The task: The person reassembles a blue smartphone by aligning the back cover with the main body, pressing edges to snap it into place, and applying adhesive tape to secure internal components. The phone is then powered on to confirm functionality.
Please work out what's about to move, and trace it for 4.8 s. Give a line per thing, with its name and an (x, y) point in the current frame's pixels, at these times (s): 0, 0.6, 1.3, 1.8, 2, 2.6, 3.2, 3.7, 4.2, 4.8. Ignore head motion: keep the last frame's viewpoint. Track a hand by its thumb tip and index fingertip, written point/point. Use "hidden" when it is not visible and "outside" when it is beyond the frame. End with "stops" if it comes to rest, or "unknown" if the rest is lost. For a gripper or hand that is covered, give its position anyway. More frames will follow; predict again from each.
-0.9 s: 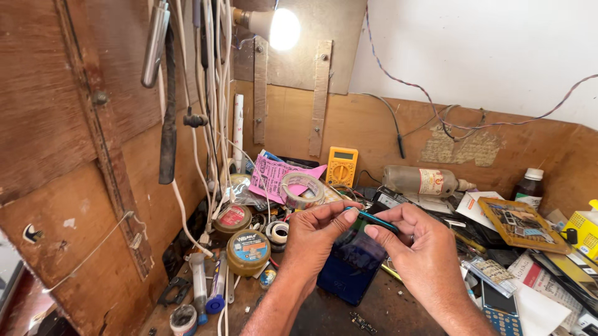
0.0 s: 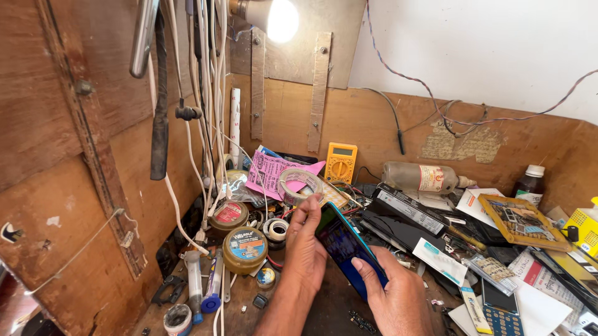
blue smartphone: (351, 252) (346, 254) (336, 249) (326, 244) (340, 251) (357, 261) (356, 261) (327, 239) (355, 260) (367, 249)
left hand: (314, 203)/(319, 199) (316, 209)/(316, 206) (317, 209)/(319, 210) (320, 209)/(322, 214) (320, 211)/(322, 211) (318, 209)/(317, 212) (320, 210)/(320, 210) (320, 211)/(322, 212) (318, 209)/(319, 208) (327, 211)/(328, 208)
right hand: (356, 260)/(365, 250) (354, 256)/(358, 246) (336, 243)/(350, 244) (329, 226)/(331, 221) (349, 252)/(354, 243) (388, 289)/(392, 272) (372, 267)/(374, 256) (331, 231)/(326, 216) (410, 316)/(420, 296) (410, 255)/(411, 248)

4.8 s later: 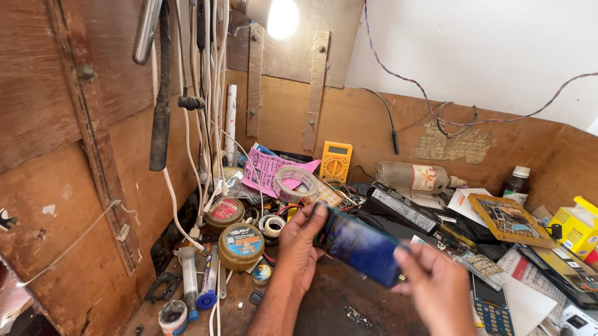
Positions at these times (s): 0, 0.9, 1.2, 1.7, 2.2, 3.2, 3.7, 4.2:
blue smartphone: (361, 247) (347, 237) (354, 242) (352, 242) (347, 237) (344, 235) (342, 234) (332, 236)
left hand: (321, 210)/(322, 206) (324, 220)/(340, 218) (328, 222)/(345, 219) (328, 223)/(345, 221) (320, 221)/(337, 217) (319, 220)/(334, 216) (315, 217)/(333, 215) (326, 215)/(331, 217)
right hand: (403, 253)/(403, 247) (368, 255)/(370, 237) (381, 239)/(365, 249) (381, 248)/(367, 249) (371, 267)/(369, 244) (354, 271)/(363, 238) (372, 254)/(365, 240) (381, 247)/(360, 244)

